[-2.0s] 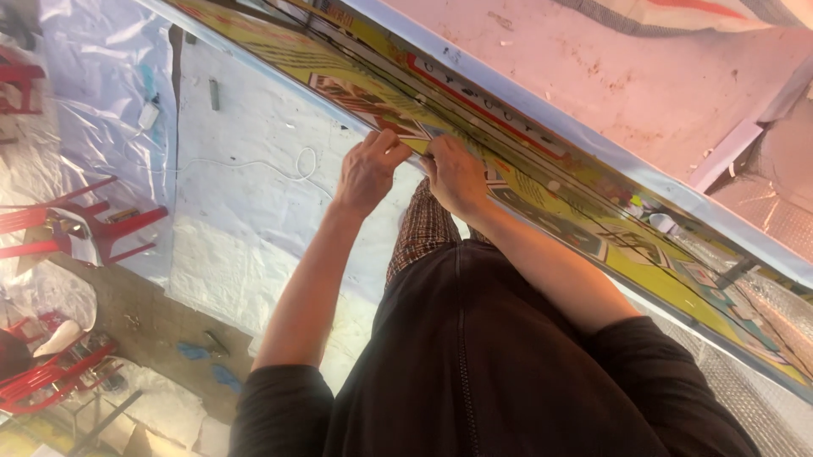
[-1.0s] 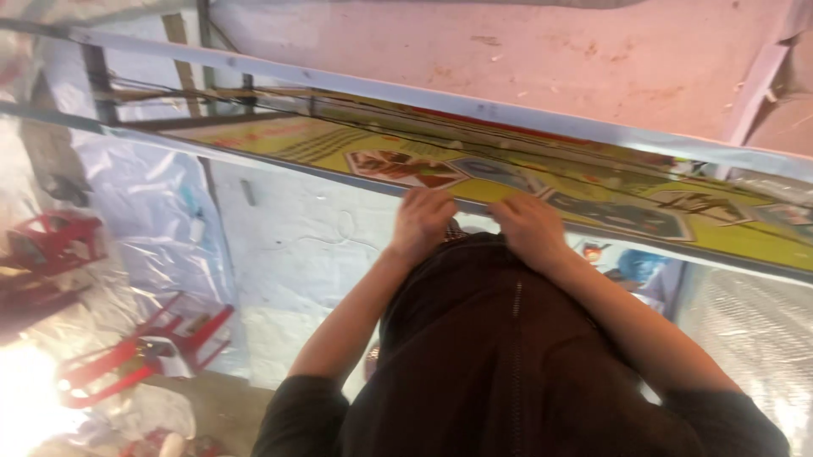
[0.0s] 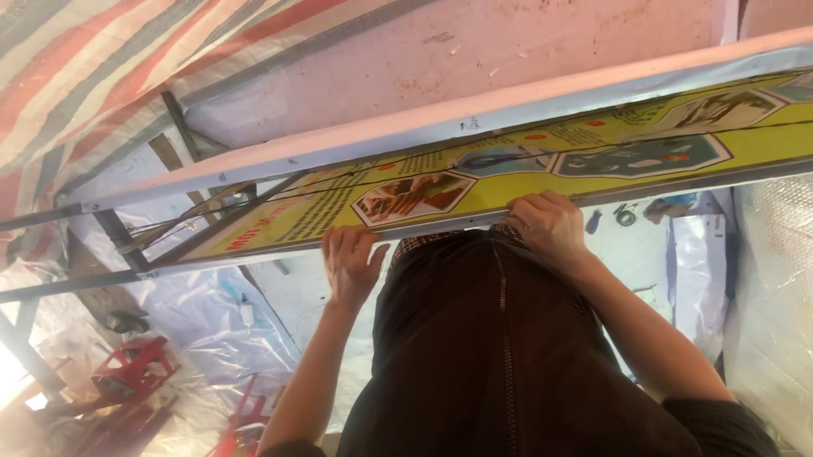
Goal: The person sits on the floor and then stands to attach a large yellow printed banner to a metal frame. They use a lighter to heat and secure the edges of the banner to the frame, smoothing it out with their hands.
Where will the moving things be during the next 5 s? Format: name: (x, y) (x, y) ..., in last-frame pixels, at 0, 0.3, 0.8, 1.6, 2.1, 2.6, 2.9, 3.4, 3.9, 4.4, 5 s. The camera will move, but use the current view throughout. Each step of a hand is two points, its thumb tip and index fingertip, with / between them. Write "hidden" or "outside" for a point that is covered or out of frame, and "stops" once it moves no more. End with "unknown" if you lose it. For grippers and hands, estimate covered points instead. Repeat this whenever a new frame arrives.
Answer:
large yellow printed banner: (514, 171) (514, 174) (510, 178) (522, 180) (522, 177) (506, 170) (518, 166) (511, 166) (500, 153) (463, 122) (371, 109)
left hand: (391, 241)/(379, 237) (430, 240)/(417, 228) (476, 229)/(460, 225) (482, 233)/(464, 233) (485, 230)/(468, 231) (455, 224)/(442, 228) (433, 223)/(428, 224) (578, 199)/(573, 169) (586, 181)/(550, 176) (507, 163)/(505, 138) (481, 114)/(453, 115)
right hand: (504, 214)/(519, 217) (504, 215)/(519, 218) (495, 222)/(511, 220) (507, 215)/(523, 224) (505, 220)/(527, 220) (667, 175)/(693, 146) (652, 181)/(666, 164) (612, 175)/(626, 170) outside outside (651, 282)/(657, 278)

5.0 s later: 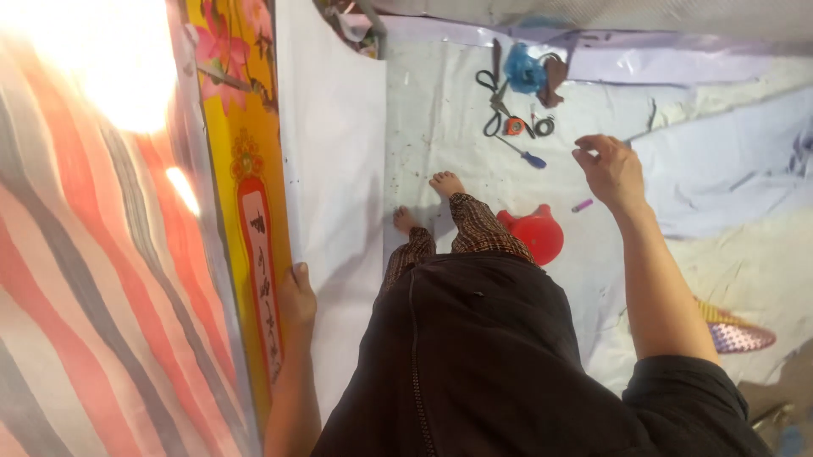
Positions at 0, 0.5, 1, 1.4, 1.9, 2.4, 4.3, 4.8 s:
large yellow printed banner: (333, 235) (312, 207) (324, 190) (324, 190) (324, 190) (324, 190) (324, 190) (398, 74)
purple lighter: (582, 206) (582, 206) (582, 206) (582, 206) (582, 206) (572, 127) hidden outside
left hand: (305, 265)/(301, 276) (292, 227)/(296, 233) (349, 165)/(315, 152) (464, 176)/(452, 149) (497, 210)/(488, 196) (499, 225)/(496, 214) (371, 206)/(351, 201) (346, 183)/(346, 186)
right hand: (577, 155)/(579, 144) (526, 240)/(530, 239) (543, 238)/(543, 237) (568, 215)/(567, 213) (553, 157)/(553, 153) (567, 128)/(571, 131) (701, 87)/(693, 88) outside

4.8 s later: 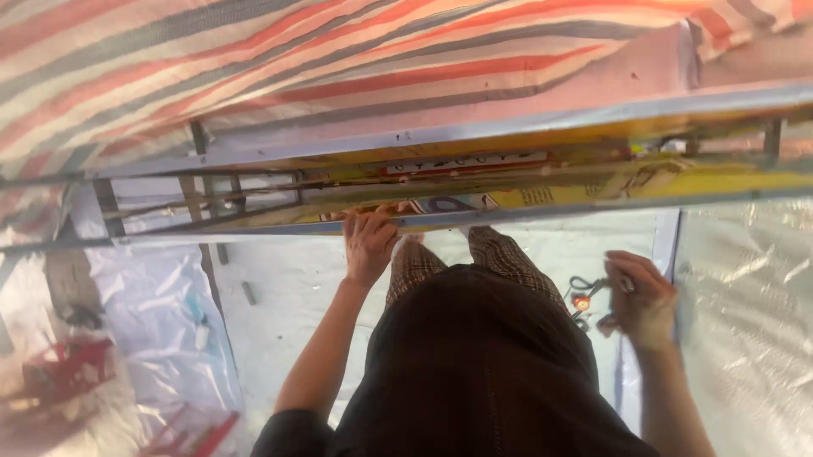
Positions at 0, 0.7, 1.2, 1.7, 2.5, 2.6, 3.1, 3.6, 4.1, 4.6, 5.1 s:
large yellow printed banner: (464, 207) (483, 213) (487, 214) (488, 207) (492, 209) (493, 210) (490, 208) (477, 207) (481, 201) stops
purple lighter: (626, 284) (544, 239) (528, 244) (521, 230) (521, 225) (509, 222) (434, 221) (438, 221) (418, 230) (413, 230) (456, 223)
left hand: (397, 231)/(394, 232) (397, 233)/(394, 246) (399, 227)/(397, 242) (393, 225)/(390, 231) (399, 228)/(392, 228) (400, 229)/(392, 228) (402, 230)/(393, 228) (415, 222)/(413, 218) (416, 216)/(419, 220) stops
right hand: (601, 277)/(605, 264) (532, 229)/(538, 226) (520, 229)/(531, 232) (516, 216)/(529, 225) (514, 218)/(523, 217) (504, 218)/(510, 214) (445, 230)/(442, 216) (438, 222)/(442, 209) (431, 220)/(433, 221) (425, 218)/(428, 220) (465, 230)/(465, 215)

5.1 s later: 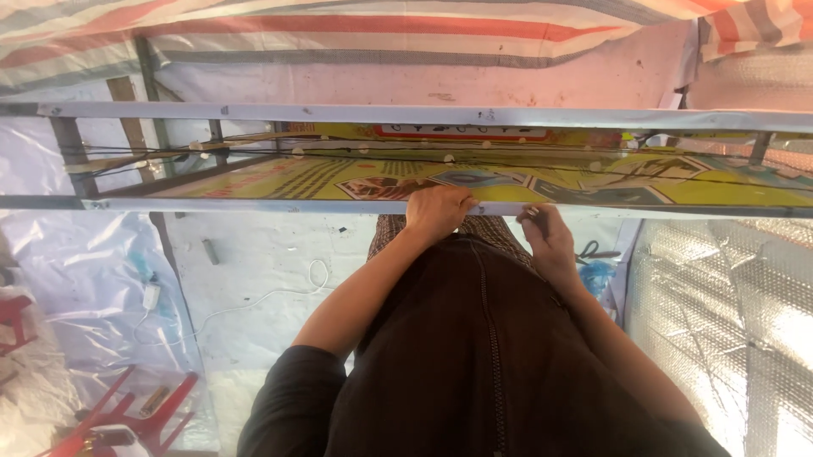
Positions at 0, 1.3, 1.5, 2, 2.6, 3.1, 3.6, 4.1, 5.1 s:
large yellow printed banner: (495, 184) (499, 185) (498, 187) (502, 186) (486, 191) (489, 192) (523, 194) (570, 194) (592, 198)
purple lighter: (533, 217) (509, 210) (526, 215) (525, 239) (523, 223) (530, 215) (519, 213) (654, 247) (684, 218)
left hand: (470, 203)/(465, 205) (463, 211)/(462, 198) (463, 207)/(458, 200) (466, 213)/(462, 201) (486, 207)/(483, 202) (477, 204)/(478, 201) (492, 216)/(491, 204) (479, 207)/(474, 201) (462, 213)/(452, 209)
right hand: (524, 222)/(527, 207) (499, 203)/(498, 198) (507, 208)/(512, 202) (505, 233)/(512, 218) (510, 214)/(515, 210) (520, 210)/(523, 210) (516, 208)/(520, 207) (649, 233)/(652, 223) (687, 208)/(694, 215)

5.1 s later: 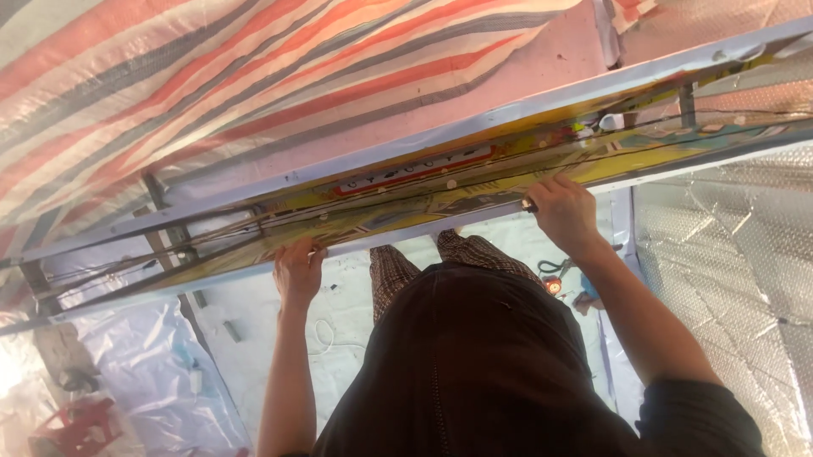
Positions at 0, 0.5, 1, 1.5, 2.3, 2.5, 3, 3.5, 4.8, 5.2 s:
large yellow printed banner: (438, 207) (442, 204) (460, 195) (484, 196) (513, 204) (510, 204) (501, 229) (516, 226) (502, 242) (480, 257)
purple lighter: (530, 204) (524, 200) (562, 241) (641, 199) (674, 188) (674, 187) (673, 229) (670, 233) (685, 228) (697, 239)
left hand: (327, 251)/(318, 249) (463, 219)/(450, 211) (448, 209)/(437, 211) (427, 223)/(420, 222) (570, 208)/(556, 208) (571, 206)/(554, 206) (579, 242)/(554, 245) (604, 246)/(591, 240) (570, 238)/(559, 238) (537, 259)/(527, 253)
right hand: (530, 194)/(538, 199) (520, 200)/(528, 195) (557, 227)/(562, 208) (632, 184)/(639, 183) (669, 178)/(677, 180) (666, 180)/(674, 178) (664, 220)/(673, 220) (667, 218)/(670, 222) (684, 219)/(689, 223) (688, 235)/(695, 235)

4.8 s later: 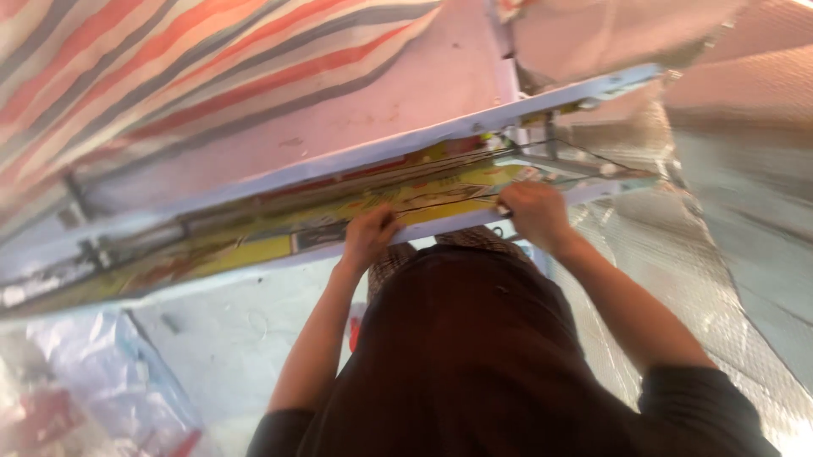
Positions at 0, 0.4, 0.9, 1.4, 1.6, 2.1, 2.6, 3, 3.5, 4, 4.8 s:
large yellow printed banner: (330, 232) (310, 248) (305, 252) (292, 252) (291, 245) (283, 258) (289, 259) (302, 252) (290, 255) stops
purple lighter: (504, 209) (516, 219) (502, 226) (430, 239) (429, 234) (471, 239) (409, 258) (328, 271) (321, 268) (322, 269) (325, 263)
left hand: (400, 224)/(392, 224) (364, 247)/(357, 241) (385, 252)/(375, 251) (385, 245)/(375, 241) (327, 260)/(317, 252) (237, 290)/(227, 283) (266, 279)/(260, 279) (278, 276)/(273, 274) (227, 269)/(223, 259) (227, 291)/(224, 287) (211, 289)/(201, 278)
right hand: (503, 200)/(508, 204) (510, 216)/(513, 215) (495, 221)/(491, 214) (426, 240)/(426, 232) (425, 235)/(425, 231) (456, 231)/(461, 234) (405, 249)/(399, 248) (319, 264)/(320, 258) stops

